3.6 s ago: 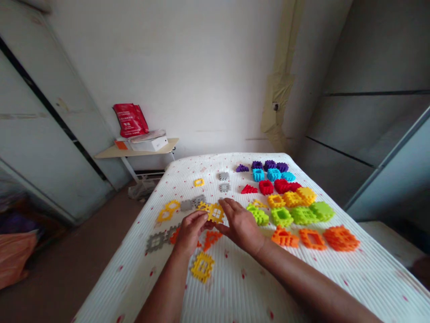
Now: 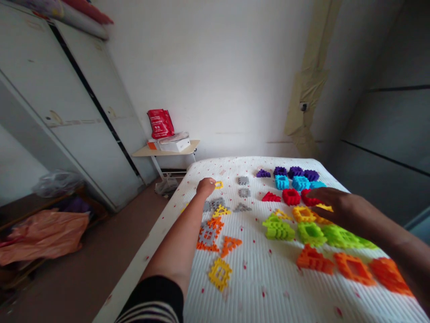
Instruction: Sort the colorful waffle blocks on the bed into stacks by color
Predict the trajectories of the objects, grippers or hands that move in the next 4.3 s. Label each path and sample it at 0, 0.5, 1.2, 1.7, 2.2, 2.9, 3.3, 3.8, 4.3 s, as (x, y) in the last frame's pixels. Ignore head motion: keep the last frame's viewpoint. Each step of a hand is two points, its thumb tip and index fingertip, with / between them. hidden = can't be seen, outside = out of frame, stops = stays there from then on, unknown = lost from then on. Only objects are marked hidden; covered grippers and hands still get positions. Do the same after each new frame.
yellow square frame block: (218, 185) (220, 185) (236, 197) (240, 219) (244, 227) (307, 206) hidden hidden hidden
left hand: (217, 183)/(214, 181) (221, 185)/(218, 183) (232, 204)/(230, 195) (240, 228)/(234, 213) (238, 225)/(232, 217) (233, 220)/(229, 215) (233, 220)/(230, 216) (232, 220)/(230, 216) (186, 204)/(187, 202)
right hand: (315, 206)/(307, 200) (325, 211)/(317, 205) (296, 209)/(290, 204) (247, 229)/(238, 211) (247, 239)/(239, 218) (313, 216)/(300, 200) (310, 220)/(297, 205) (309, 220)/(295, 206) (309, 208)/(298, 196)

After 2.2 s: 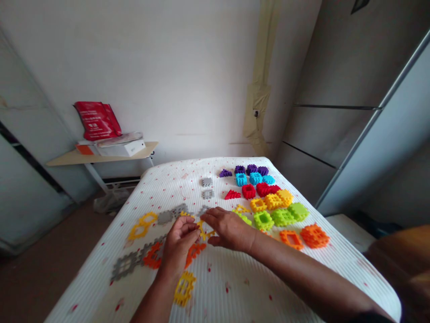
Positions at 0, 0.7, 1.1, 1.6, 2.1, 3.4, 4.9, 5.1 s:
yellow square frame block: (206, 231) (260, 198) hidden hidden hidden hidden hidden hidden
yellow square frame block: (148, 219) (148, 219) (148, 219) (148, 219) (148, 219) (193, 216) (234, 200) (257, 193)
left hand: (200, 229)/(194, 222) (194, 225)/(191, 221) (194, 226)/(192, 222) (194, 226)/(191, 223) (136, 219)/(138, 216) (192, 228)/(192, 214) (190, 227)/(189, 226) (187, 226)/(186, 224)
right hand: (209, 242)/(201, 222) (265, 206)/(255, 194) (263, 210)/(253, 198) (263, 209)/(252, 199) (262, 199)/(253, 190) (200, 226)/(201, 205) (239, 206)/(228, 193) (261, 201)/(251, 189)

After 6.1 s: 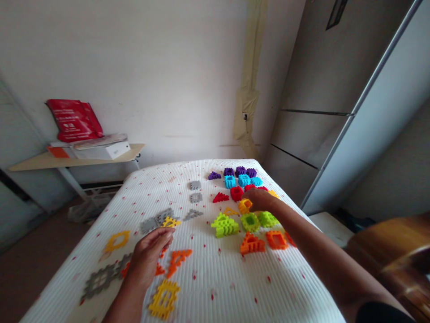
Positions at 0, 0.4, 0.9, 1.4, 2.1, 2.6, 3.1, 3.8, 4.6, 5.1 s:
yellow triangle waffle block: (170, 223) (170, 223) (170, 223) (169, 219) (200, 242) (228, 203) (227, 210) stops
left hand: (171, 233)/(171, 232) (157, 231)/(158, 229) (164, 226)/(160, 220) (163, 230)/(162, 230) (195, 248)/(193, 251) (179, 234)/(183, 232) (179, 234)/(181, 233) (178, 234)/(180, 233) (168, 233)/(172, 229) (129, 244)/(125, 242)
right hand: (252, 210)/(241, 200) (253, 208)/(242, 198) (243, 208)/(236, 199) (201, 253)/(195, 253) (209, 240)/(200, 235) (237, 201)/(231, 197) (235, 210)/(230, 206) (234, 215)/(229, 208) (234, 211)/(227, 209) (225, 210)/(218, 203)

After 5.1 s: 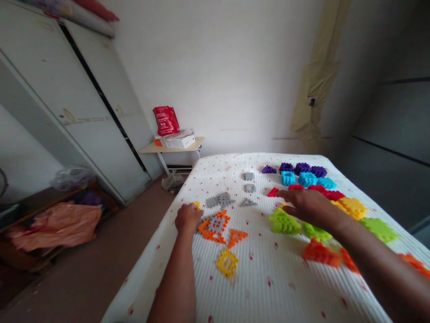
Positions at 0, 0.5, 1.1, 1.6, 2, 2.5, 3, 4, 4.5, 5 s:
yellow square frame block: (196, 205) (201, 202) (237, 209) (244, 218) (246, 221) (246, 229) (273, 214) hidden hidden hidden
left hand: (201, 211)/(198, 209) (195, 205)/(196, 205) (231, 213)/(230, 214) (243, 228)/(242, 229) (247, 230)/(246, 234) (243, 226)/(238, 230) (241, 225)/(240, 228) (231, 218)/(230, 218) (231, 218)/(231, 217) (229, 256)/(233, 253)
right hand: (287, 205)/(278, 196) (259, 237)/(259, 242) (254, 230)/(250, 214) (250, 238)/(249, 210) (247, 236)/(248, 212) (250, 243)/(245, 217) (277, 222)/(268, 203) (318, 215)/(305, 199) (319, 215)/(305, 199) (315, 207)/(307, 198)

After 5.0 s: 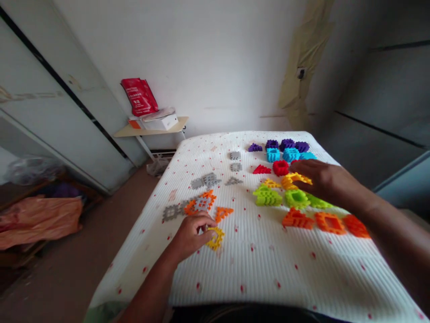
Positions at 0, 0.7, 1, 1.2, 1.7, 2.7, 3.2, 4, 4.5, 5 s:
yellow square waffle block: (214, 237) (211, 222) (224, 201) (229, 194) (227, 195) (232, 201) (316, 165) (331, 174) (325, 175) (325, 175)
left hand: (213, 232)/(218, 228) (216, 227)/(215, 227) (228, 201)/(225, 199) (227, 192)/(225, 194) (223, 197)/(221, 199) (229, 202)/(230, 203) (217, 194)/(219, 193) (218, 196)/(218, 193) (218, 195)/(219, 195) (203, 184)/(205, 179)
right hand: (295, 180)/(289, 172) (252, 248)/(257, 252) (251, 248)/(254, 249) (251, 247)/(254, 249) (251, 245)/(252, 249) (233, 209)/(229, 193) (311, 175)/(305, 159) (319, 185)/(307, 171) (319, 182)/(307, 170) (256, 226)/(254, 228)

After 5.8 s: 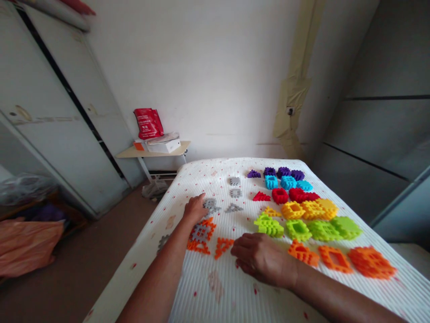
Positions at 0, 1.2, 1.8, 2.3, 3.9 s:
gray square waffle block: (208, 204) (218, 202) (237, 190) hidden hidden
left hand: (205, 210)/(206, 197) (209, 212)/(210, 196) (191, 215)/(190, 202) (192, 216)/(191, 203) (200, 221)/(202, 218)
right hand: (240, 261)/(240, 265) (227, 205)/(221, 194) (238, 194)/(237, 187) unknown

